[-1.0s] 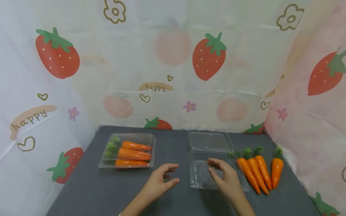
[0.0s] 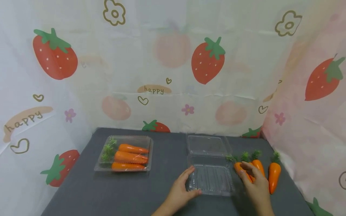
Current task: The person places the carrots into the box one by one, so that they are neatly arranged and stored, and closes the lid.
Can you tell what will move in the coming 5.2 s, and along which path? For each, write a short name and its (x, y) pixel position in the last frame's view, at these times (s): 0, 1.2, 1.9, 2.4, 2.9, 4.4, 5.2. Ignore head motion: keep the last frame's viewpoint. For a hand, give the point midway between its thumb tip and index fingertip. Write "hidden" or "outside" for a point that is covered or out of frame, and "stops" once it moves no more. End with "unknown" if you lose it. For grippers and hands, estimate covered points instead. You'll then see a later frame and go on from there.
clear plastic clamshell box: (210, 166) (202, 166) (198, 166) stops
orange toy carrot: (244, 175) (244, 175) (240, 174) (238, 173) (239, 170) (214, 165) (200, 172)
left hand: (195, 174) (180, 175) (177, 176) stops
right hand: (234, 161) (239, 168) (235, 171) (236, 171) (237, 168) (215, 163) (200, 168)

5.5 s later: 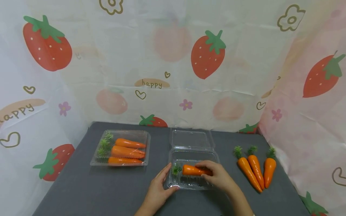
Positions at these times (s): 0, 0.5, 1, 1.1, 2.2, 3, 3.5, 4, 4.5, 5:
orange toy carrot: (194, 171) (191, 177) (191, 181) stops
orange toy carrot: (249, 172) (249, 172) (249, 172) (249, 172) (249, 172) (246, 169) (247, 169) (247, 169) (242, 169) (240, 169)
right hand: (194, 166) (191, 172) (188, 175) (188, 175) (206, 162) (231, 160) (238, 162) (239, 163) (235, 164) (234, 165)

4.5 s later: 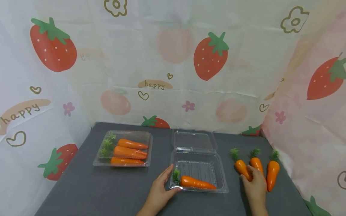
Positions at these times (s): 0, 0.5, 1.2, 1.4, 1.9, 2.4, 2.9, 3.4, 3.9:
orange toy carrot: (244, 171) (243, 171) (240, 167) (238, 165) (231, 161) (221, 160) (212, 160) (203, 163) (198, 165)
right hand: (238, 166) (237, 167) (234, 162) (233, 161) (226, 157) (217, 157) (208, 157) (200, 159) (194, 162)

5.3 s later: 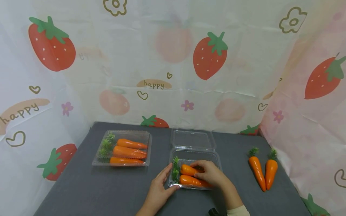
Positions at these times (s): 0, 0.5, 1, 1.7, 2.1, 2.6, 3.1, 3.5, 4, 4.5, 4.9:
right hand: (188, 166) (188, 166) (193, 165) (211, 164) (218, 164) (230, 163) (245, 163) (251, 165) (252, 168) stops

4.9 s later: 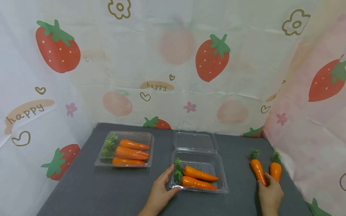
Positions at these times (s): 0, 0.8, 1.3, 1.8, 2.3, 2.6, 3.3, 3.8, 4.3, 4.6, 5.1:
orange toy carrot: (258, 172) (256, 166) (247, 160) (234, 156) (221, 155) (215, 155) (203, 158) (199, 160) (198, 161) stops
right hand: (255, 172) (252, 167) (245, 161) (233, 158) (223, 156) (218, 156) (206, 156) (201, 157) (200, 158) stops

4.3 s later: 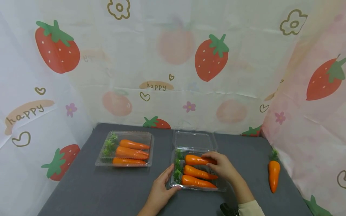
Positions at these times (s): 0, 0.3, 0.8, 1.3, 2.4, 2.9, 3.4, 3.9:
right hand: (199, 157) (199, 157) (198, 157) (197, 158) (205, 156) (217, 158) (225, 158) (245, 159)

